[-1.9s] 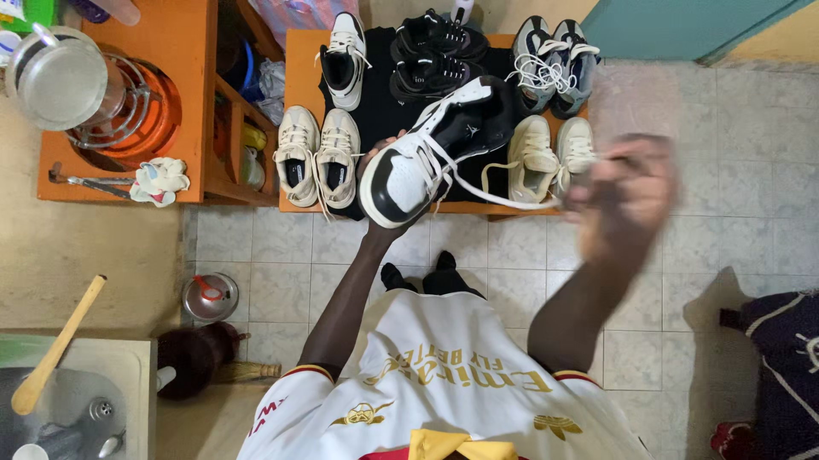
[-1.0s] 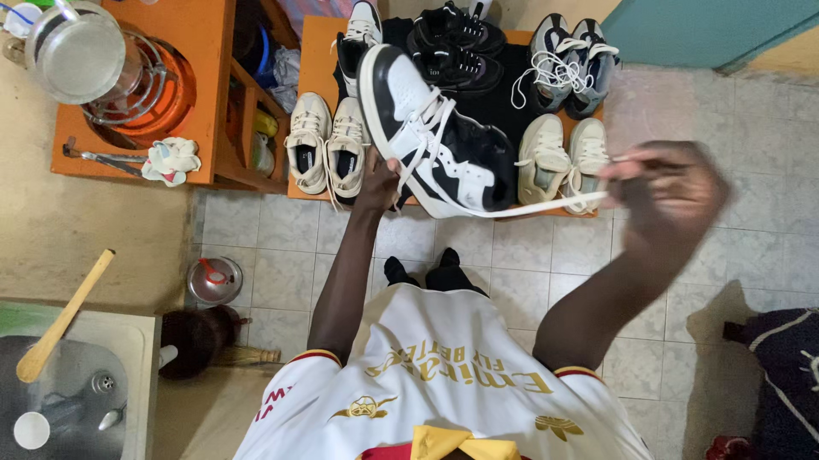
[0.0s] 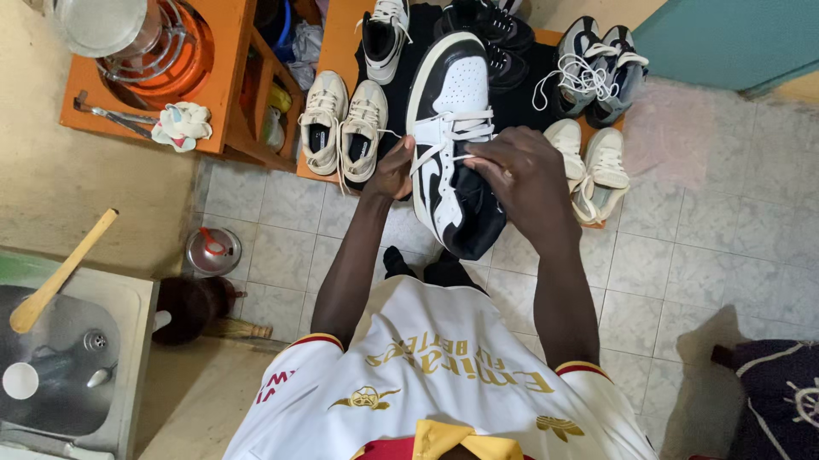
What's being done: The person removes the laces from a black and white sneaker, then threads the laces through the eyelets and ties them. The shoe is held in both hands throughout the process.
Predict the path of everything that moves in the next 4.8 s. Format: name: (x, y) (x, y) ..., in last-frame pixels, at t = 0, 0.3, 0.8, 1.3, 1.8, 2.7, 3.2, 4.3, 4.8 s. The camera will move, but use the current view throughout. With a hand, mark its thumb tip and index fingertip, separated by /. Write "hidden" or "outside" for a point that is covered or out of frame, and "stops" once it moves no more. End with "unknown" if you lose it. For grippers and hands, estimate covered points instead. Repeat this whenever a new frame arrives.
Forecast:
black and white high-top sneaker: (450, 143) (452, 143) (454, 143) (458, 145) (463, 147) (466, 118) (453, 94) (463, 101) (423, 88)
white shoelace: (458, 134) (458, 136) (459, 135) (465, 138) (471, 141) (449, 148) (439, 170) (471, 139) (533, 147)
left hand: (409, 137)/(444, 136) (408, 135)/(442, 133) (410, 133)/(445, 132) (414, 134)/(446, 136) (425, 135)/(450, 134) (426, 117)/(446, 111) (422, 98)/(434, 80) (450, 150)/(444, 117) (423, 131)/(406, 93)
right hand: (467, 164)/(471, 147) (471, 166)/(469, 150) (473, 164)/(471, 148) (475, 166)/(475, 160) (472, 171)/(474, 159) (392, 255)/(398, 255) (382, 321)/(384, 316) (486, 155)/(484, 175) (724, 269)/(697, 251)

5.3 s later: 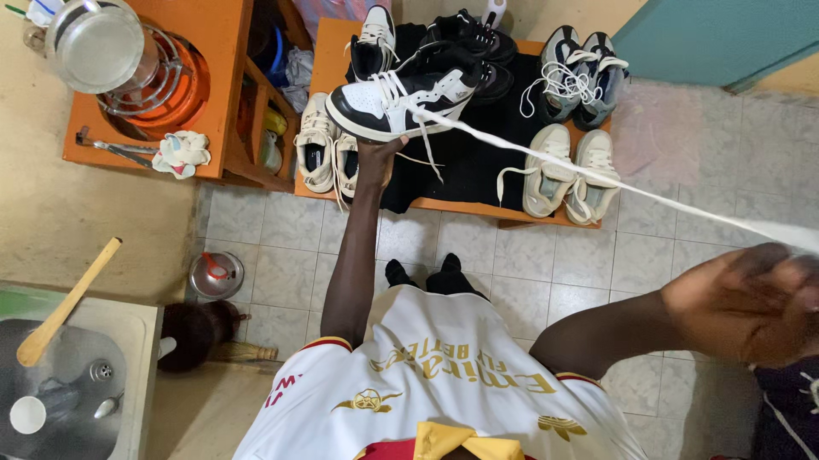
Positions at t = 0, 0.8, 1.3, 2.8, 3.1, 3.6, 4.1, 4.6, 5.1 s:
black and white high-top sneaker: (404, 97) (429, 99) (444, 102) (410, 94) (421, 101) (461, 123) (482, 127) (491, 131) (497, 132)
white shoelace: (550, 158) (426, 108) (445, 113) (516, 197) (475, 173) (473, 143) (492, 176) (508, 167) (514, 168)
left hand: (406, 141)/(389, 110) (423, 149)/(416, 126) (436, 157)/(428, 130) (409, 140)/(392, 108) (417, 151)/(402, 119) (460, 184)/(408, 120) (468, 199)/(430, 148) (464, 193)/(451, 160) (464, 187)/(458, 168)
right hand: (815, 308)/(810, 300) (434, 140)/(446, 128) (454, 132)/(464, 124) (792, 370)/(785, 354) (593, 198)/(600, 192) (486, 122)/(489, 112) (497, 139)/(499, 132) (516, 148)/(538, 137) (508, 151)/(515, 146)

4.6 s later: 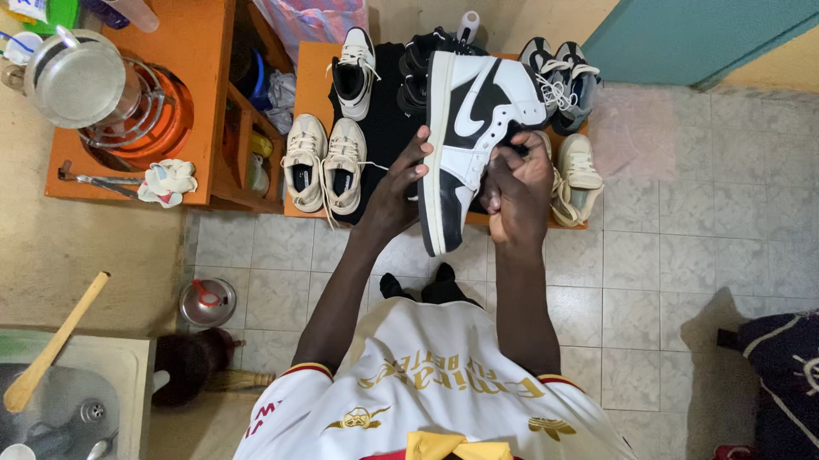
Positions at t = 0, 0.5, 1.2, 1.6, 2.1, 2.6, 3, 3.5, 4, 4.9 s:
black and white high-top sneaker: (467, 138) (473, 138) (413, 144) (420, 167) (418, 169) (418, 156) (425, 139) (469, 97) (470, 101) (476, 87)
white shoelace: (486, 172) (491, 173) (533, 153) (558, 180) (561, 186) (423, 140) (435, 121) (485, 91) (485, 95) (488, 84)
left hand: (446, 200)/(429, 169) (446, 193)/(437, 176) (417, 188)/(372, 142) (421, 207)/(387, 146) (387, 194)/(390, 150) (374, 150)/(405, 140) (393, 124)/(405, 109) (434, 184)/(436, 165) (454, 168)/(457, 156) (437, 140)/(444, 141)
right hand: (493, 153)/(513, 141) (485, 157)/(490, 151) (746, 206)/(747, 210) (776, 228)/(772, 219) (792, 240)/(784, 215) (445, 211)/(478, 169) (459, 181)/(460, 159) (476, 167)/(473, 158) (466, 158)/(464, 152) (471, 153)/(478, 131)

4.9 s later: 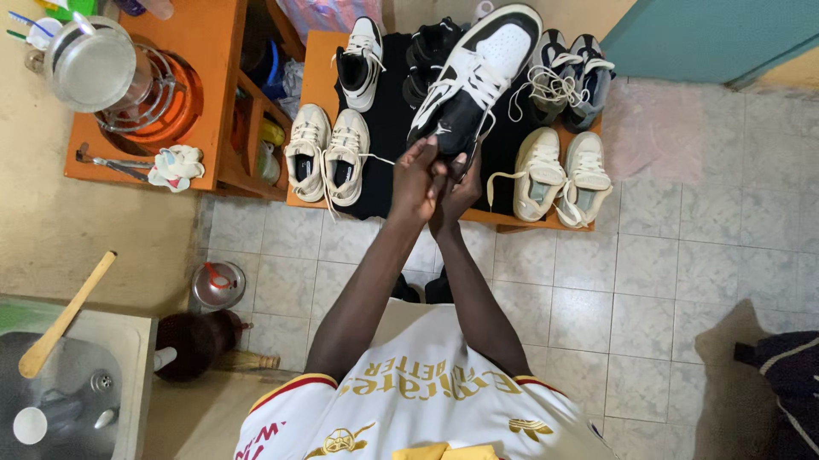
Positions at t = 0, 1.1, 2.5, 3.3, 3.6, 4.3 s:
black and white high-top sneaker: (471, 87) (472, 88) (457, 129) (466, 138) (468, 137) (472, 135)
white shoelace: (484, 84) (480, 88) (462, 129) (475, 142) stops
left hand: (432, 139)/(439, 141) (442, 127)/(443, 161) (409, 130)/(410, 146) (410, 119)/(399, 134) (419, 110)/(408, 130) (409, 114)/(405, 120)
right hand: (462, 154)/(472, 132) (454, 160)/(475, 139) (463, 151)/(476, 142) (537, 142)/(537, 145) (532, 144)/(544, 148) (534, 148)/(545, 141)

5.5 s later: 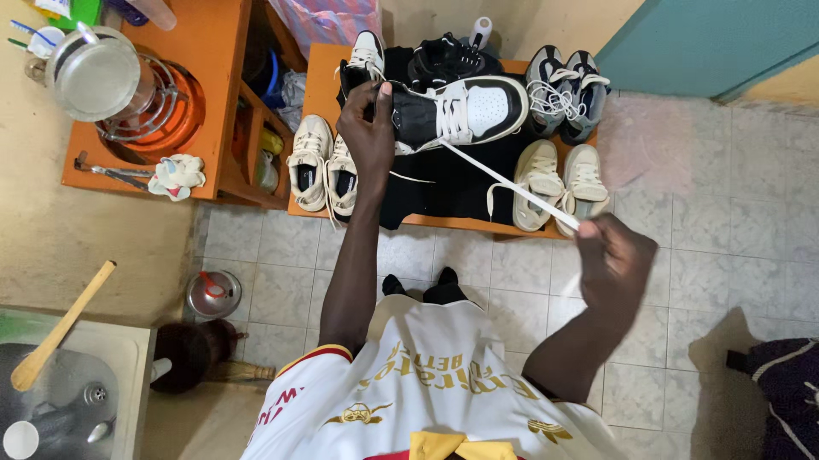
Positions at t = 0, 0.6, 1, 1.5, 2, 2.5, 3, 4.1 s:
black and white high-top sneaker: (445, 112) (441, 112) (451, 114) (457, 115) (461, 115) (457, 117) (464, 122) (467, 116)
white shoelace: (493, 174) (496, 201) (454, 148) (463, 138) (468, 137) (471, 137) (484, 141) (489, 137)
left hand: (388, 85)/(386, 101) (388, 87)/(387, 102) (398, 91)/(396, 101) (412, 96)/(408, 104) (416, 96)/(411, 103) (421, 100)/(415, 104) (436, 119)/(431, 121) (442, 130)/(434, 134)
right hand: (585, 227)/(581, 247) (716, 285)/(713, 261) (463, 144)/(471, 133) (464, 137)/(467, 133) (453, 145)/(458, 139) (457, 147)/(460, 142) (470, 142)/(473, 139) (478, 150)/(476, 146)

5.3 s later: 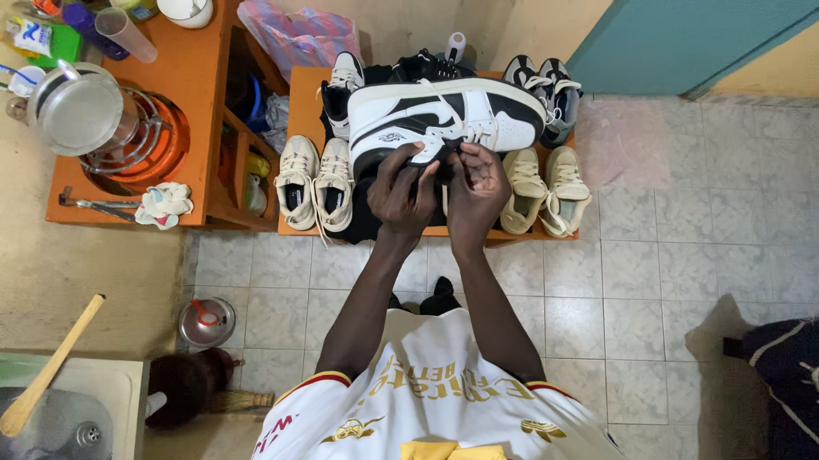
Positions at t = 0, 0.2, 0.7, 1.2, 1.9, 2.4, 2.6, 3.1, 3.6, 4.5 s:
black and white high-top sneaker: (443, 124) (441, 125) (443, 126) (439, 131) (440, 132) (441, 138) (440, 140) (441, 134) (444, 139) (445, 143)
white shoelace: (471, 135) (468, 136) (466, 144) (465, 143) (464, 142) (466, 143) (464, 145) (463, 145) (463, 150) (452, 164)
left hand: (434, 158)/(423, 166) (437, 160)/(424, 166) (423, 149)/(416, 153) (426, 149)/(417, 155) (423, 149)/(417, 153) (432, 153)/(424, 160) (438, 155)/(429, 158) (421, 146)/(416, 148) (423, 148)/(418, 151) (419, 140)/(418, 142)

